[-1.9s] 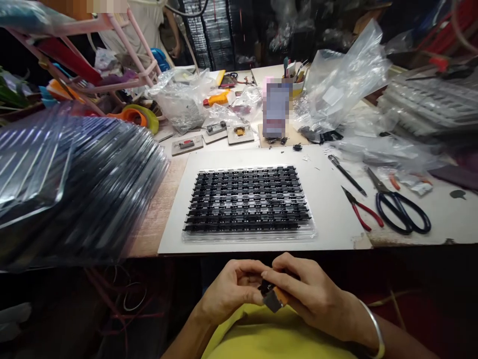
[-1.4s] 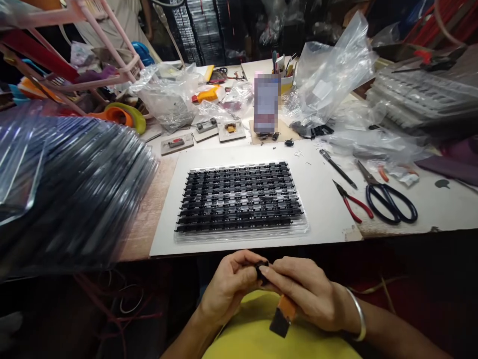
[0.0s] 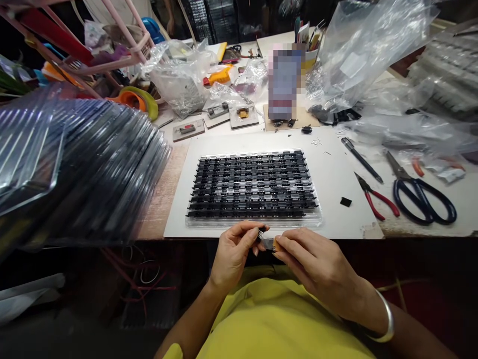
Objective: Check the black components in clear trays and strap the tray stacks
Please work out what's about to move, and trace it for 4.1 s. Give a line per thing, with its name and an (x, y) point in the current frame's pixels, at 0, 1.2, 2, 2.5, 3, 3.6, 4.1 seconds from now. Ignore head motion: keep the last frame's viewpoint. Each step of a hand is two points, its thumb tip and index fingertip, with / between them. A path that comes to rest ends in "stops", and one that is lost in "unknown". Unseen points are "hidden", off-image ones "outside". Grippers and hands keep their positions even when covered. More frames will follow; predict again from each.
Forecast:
right hand: (281, 251)/(275, 248) (280, 250)/(272, 246) (280, 251)/(274, 246) (278, 251)/(273, 247) (278, 250)/(272, 245) (276, 248)/(267, 245) (273, 248)/(267, 242)

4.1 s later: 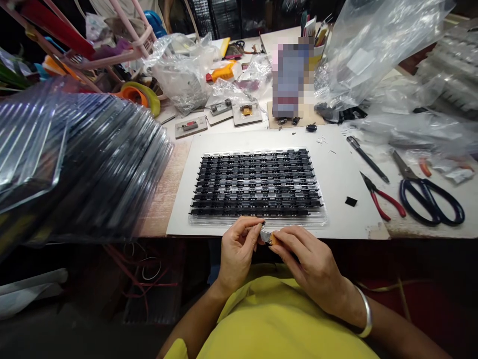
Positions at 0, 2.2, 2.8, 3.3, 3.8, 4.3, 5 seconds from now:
orange utility knife: (273, 239) (327, 137) (304, 221) (286, 228) (278, 249) (290, 260) (357, 173)
small black component: (262, 230) hidden (273, 221) (270, 228) (267, 228) (265, 225) (260, 228)
right hand: (278, 247)/(272, 241) (323, 142)/(327, 144) (293, 222)/(293, 226) (285, 228)/(277, 232) (283, 243)/(267, 228) (291, 246)/(273, 219) (337, 200)/(342, 195)

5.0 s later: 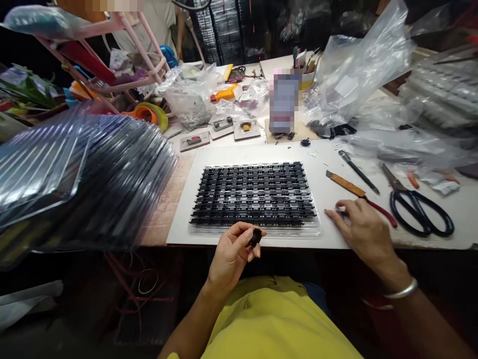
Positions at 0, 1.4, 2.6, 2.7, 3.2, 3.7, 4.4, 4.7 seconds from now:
small black component: (255, 236) (271, 241) (272, 248) (274, 248) (263, 247) (260, 246) (259, 252) (269, 255)
small black square cover: (341, 212) (286, 242) (275, 247) (278, 241) hidden hidden hidden hidden
left hand: (255, 229)/(256, 232) (274, 251)/(270, 233) (275, 256)/(273, 242) (273, 254)/(276, 242) (269, 253)/(273, 243) (267, 250)/(269, 241) (257, 253)/(265, 251) (268, 259)/(273, 251)
right hand: (330, 210)/(335, 206) (292, 251)/(289, 240) (283, 252)/(279, 246) (282, 247)/(279, 241) (275, 250)/(271, 252) (272, 248)/(268, 252) (270, 254)/(265, 257) (279, 262)/(276, 267)

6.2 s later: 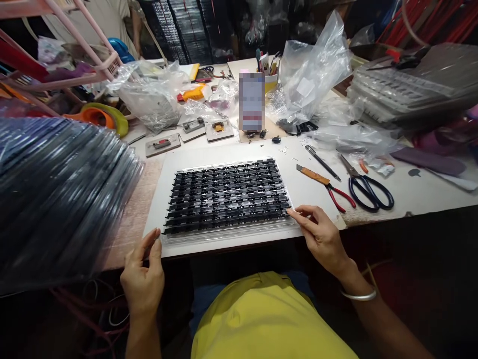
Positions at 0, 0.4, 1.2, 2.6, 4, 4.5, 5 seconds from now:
clear tray of black components: (227, 196) (229, 196) (236, 216) (234, 198) (237, 197) stops
left hand: (159, 241)/(155, 229) (159, 243)/(156, 229) (152, 266)/(158, 246) (156, 238)/(161, 228) stops
right hand: (302, 221)/(287, 210) (298, 222)/(293, 201) (310, 245)/(309, 222) (305, 207)/(295, 195) (308, 205)/(298, 203) (309, 201)/(294, 201) (309, 200)/(300, 211)

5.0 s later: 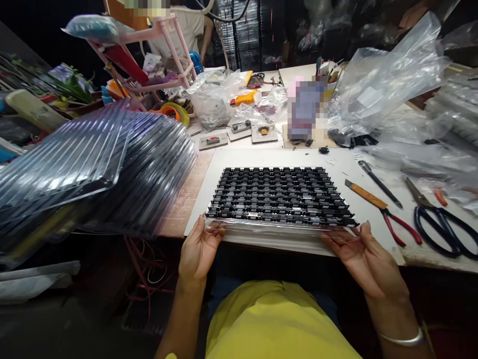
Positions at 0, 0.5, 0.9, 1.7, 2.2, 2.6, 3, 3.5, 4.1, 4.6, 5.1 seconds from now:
clear tray of black components: (278, 197) (273, 204) (262, 216) (249, 219) (266, 208) (267, 210) (267, 207) (268, 206) (268, 198) (269, 196) (272, 194)
left hand: (204, 218)/(210, 212) (194, 222)/(204, 211) (191, 219)/(187, 207) (224, 182)/(218, 173) (281, 167)/(279, 156) (188, 199)/(189, 192) (198, 197)/(199, 190) (209, 185)/(210, 180) (195, 183)/(200, 176) stops
right hand: (362, 219)/(351, 228) (345, 239)/(331, 240) (302, 270)/(306, 294) (295, 260)/(279, 244) (241, 308)/(221, 276) (358, 223)/(347, 215) (332, 205)/(329, 196) (326, 195)/(322, 184) (345, 190)/(333, 178) (349, 190)/(338, 177) (353, 190)/(338, 177)

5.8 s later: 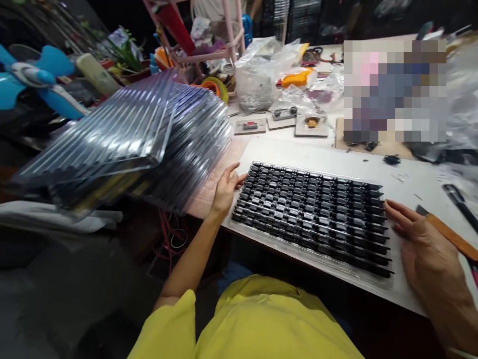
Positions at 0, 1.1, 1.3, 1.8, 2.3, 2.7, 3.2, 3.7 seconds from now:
clear tray of black components: (309, 214) (320, 216) (320, 216) (320, 216) (320, 216) (310, 209) (322, 252) (351, 290)
clear ribbed plastic tray: (111, 130) (100, 138) (109, 111) (307, 192) (302, 197) (302, 198) (308, 234) (323, 240)
left hand: (238, 171)/(239, 164) (108, 142)/(156, 134) (178, 164)/(182, 150) (227, 199)/(224, 184) (241, 190)/(238, 177) (258, 183)/(254, 167) (230, 219)/(246, 203) (227, 214)/(234, 202)

